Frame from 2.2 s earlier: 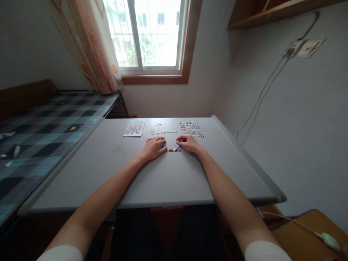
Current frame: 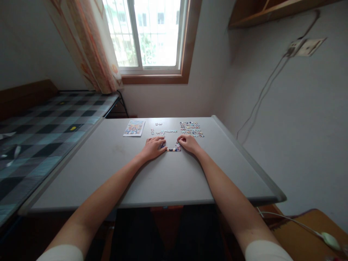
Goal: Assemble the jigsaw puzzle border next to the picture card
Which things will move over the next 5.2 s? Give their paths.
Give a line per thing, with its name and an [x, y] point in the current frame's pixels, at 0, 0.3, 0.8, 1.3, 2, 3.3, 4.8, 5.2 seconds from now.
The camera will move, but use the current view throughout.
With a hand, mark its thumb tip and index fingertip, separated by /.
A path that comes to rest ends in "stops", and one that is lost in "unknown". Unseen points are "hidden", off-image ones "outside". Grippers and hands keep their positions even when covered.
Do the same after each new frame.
left hand: [167, 148]/[167, 143] [167, 148]/[167, 143] [167, 148]/[167, 143] [166, 148]/[167, 143] [166, 148]/[167, 143] [166, 148]/[167, 143] [158, 141]/[155, 136] [156, 139]/[155, 138]

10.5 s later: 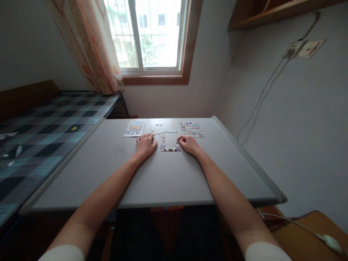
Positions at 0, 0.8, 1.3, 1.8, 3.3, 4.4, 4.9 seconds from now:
small jigsaw piece: [152, 130] [151, 131] [153, 131] [154, 130] [177, 139] stops
left hand: [156, 141]/[155, 135] [151, 130]/[151, 128] [153, 132]/[153, 130] [154, 130]/[154, 128] [172, 141]/[173, 140] [177, 146]/[175, 142] [177, 146]/[175, 143]

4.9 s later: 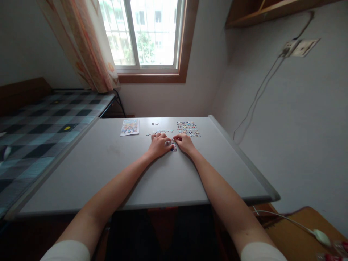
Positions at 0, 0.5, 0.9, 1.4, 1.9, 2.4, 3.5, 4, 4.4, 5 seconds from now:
left hand: [173, 145]/[171, 143] [173, 145]/[172, 143] [173, 145]/[173, 143] [173, 145]/[173, 143] [154, 135]/[153, 131] [156, 136]/[156, 135] stops

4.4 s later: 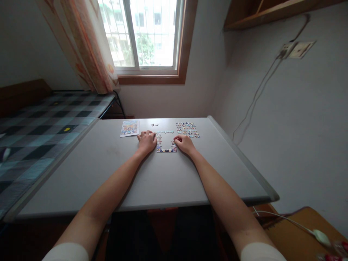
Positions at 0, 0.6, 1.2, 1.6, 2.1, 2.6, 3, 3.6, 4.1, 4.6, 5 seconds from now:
left hand: [156, 137]/[156, 135] [156, 138]/[156, 135] [156, 138]/[156, 136] [156, 137]/[156, 136] [156, 137]/[156, 135] [156, 137]/[156, 136] [155, 138]/[155, 135] [155, 137]/[153, 134] [155, 137]/[151, 132] [151, 134]/[150, 128] [152, 127]/[152, 122]
right hand: [176, 141]/[174, 141] [176, 141]/[173, 141] [176, 141]/[173, 141] [176, 141]/[173, 141] [176, 141]/[173, 141] [176, 141]/[173, 141] [176, 141]/[173, 141] [176, 141]/[173, 141] [176, 141]/[173, 141] [176, 141]/[173, 141] [179, 138]/[176, 131]

